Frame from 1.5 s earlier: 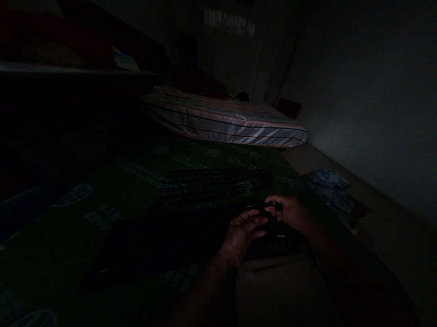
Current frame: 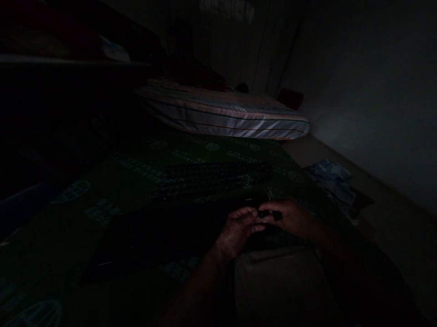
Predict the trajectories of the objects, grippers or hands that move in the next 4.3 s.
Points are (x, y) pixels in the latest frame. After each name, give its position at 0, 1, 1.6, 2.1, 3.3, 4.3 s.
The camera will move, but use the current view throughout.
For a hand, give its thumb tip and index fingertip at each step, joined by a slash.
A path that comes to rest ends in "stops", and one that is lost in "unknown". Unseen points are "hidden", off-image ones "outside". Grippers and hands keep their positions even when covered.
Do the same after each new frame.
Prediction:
small black-handled screwdriver: (276, 214) (282, 180) hidden hidden hidden hidden
black keycap: (263, 213) (276, 179) (272, 176) stops
left hand: (258, 213)/(258, 214) (258, 211)/(259, 212) (257, 211)/(259, 213) (258, 212)/(259, 212) (242, 202)/(247, 203) (245, 204)/(250, 205)
right hand: (263, 220)/(258, 218) (278, 183)/(275, 181) (274, 181)/(270, 179) stops

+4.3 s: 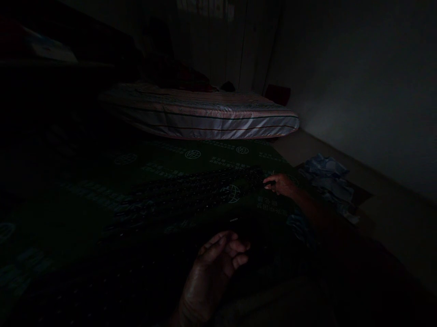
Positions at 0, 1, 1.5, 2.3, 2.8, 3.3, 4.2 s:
right hand: (266, 188)/(262, 184) (267, 188)/(263, 184) (267, 188)/(263, 183) (267, 187)/(264, 183) (266, 188)/(264, 183) (266, 188)/(264, 184) (280, 187)/(274, 186)

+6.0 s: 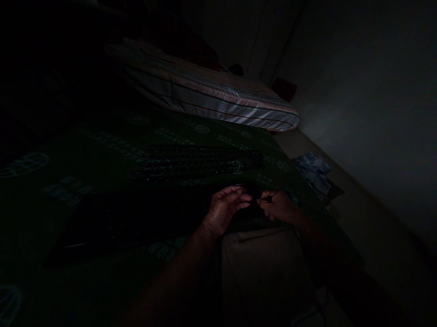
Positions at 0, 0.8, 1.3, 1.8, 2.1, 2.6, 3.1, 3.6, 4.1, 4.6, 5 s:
small black-handled screwdriver: (266, 200) (268, 203) (268, 203) (273, 202) (277, 201) (276, 208) (282, 201) (273, 201) (272, 200) (283, 165) (272, 159)
black keycap: hidden hidden hidden hidden hidden hidden (252, 204) (255, 199) (258, 198) (274, 169) (267, 164)
left hand: (243, 192)/(244, 191) (256, 215)/(263, 208) (259, 212)/(261, 204) (261, 213)/(263, 202) (262, 213)/(264, 201) (258, 211)/(262, 202) (259, 209)/(257, 195) (258, 206)/(257, 193) (257, 207)/(257, 193) (255, 206)/(254, 194) (252, 208)/(256, 200)
right hand: (258, 202)/(262, 206) (263, 202)/(262, 200) (264, 202)/(263, 199) (267, 202)/(267, 200) (269, 199)/(270, 198) (265, 204)/(267, 211) (276, 194)/(270, 204) (259, 202)/(258, 201) (258, 202)/(257, 203) (274, 171)/(274, 173) (266, 166)/(268, 167)

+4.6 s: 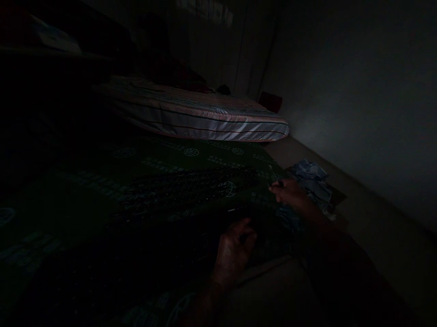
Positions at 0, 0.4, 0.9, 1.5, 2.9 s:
small black-handled screwdriver: (279, 183) (267, 174) (263, 172) (262, 172) (274, 169)
black keycap: (270, 187) (263, 180) (259, 178) (258, 178) hidden
left hand: (253, 236)/(251, 220) (251, 238)/(254, 227) (250, 242)/(256, 232) stops
right hand: (270, 190)/(271, 191) (263, 183)/(265, 184) (258, 181)/(261, 182) (257, 181)/(261, 182) (266, 175)/(271, 180)

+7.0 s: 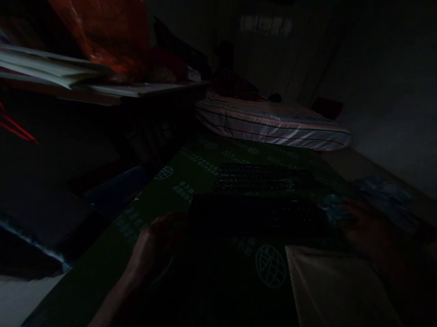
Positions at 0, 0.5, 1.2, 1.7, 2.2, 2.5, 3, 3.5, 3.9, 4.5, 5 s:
small blue cloth: (336, 209) (252, 211) (219, 211) (205, 212) (195, 209) (196, 208) (195, 208) (203, 206) (217, 206) (227, 207) (241, 207)
left hand: (185, 227)/(186, 220) (193, 199)/(195, 198) (192, 202)/(196, 199) (190, 201)/(196, 199) (189, 200)/(196, 199) (190, 201)/(196, 198) (191, 199)/(196, 197) (194, 199)/(195, 197) stops
right hand: (340, 219)/(334, 208) (258, 217)/(249, 209) (225, 213)/(219, 205) (212, 213)/(206, 211) (200, 209)/(195, 210) (201, 208)/(196, 209) (200, 208)/(196, 209) (210, 208)/(205, 205) (221, 206)/(217, 205) (234, 208)/(227, 205) (248, 210)/(239, 206)

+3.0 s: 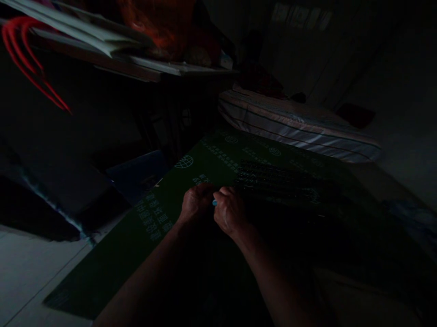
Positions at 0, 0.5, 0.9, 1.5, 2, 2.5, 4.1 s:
small blue cloth: (216, 203) (225, 202) (239, 204) (249, 207) (263, 210) (272, 211) (265, 207)
right hand: (221, 203)/(216, 203) (231, 205)/(226, 201) (243, 205)/(238, 203) (257, 209)/(248, 205) (271, 214)/(260, 208) (279, 216)/(270, 206) (269, 213)/(263, 198)

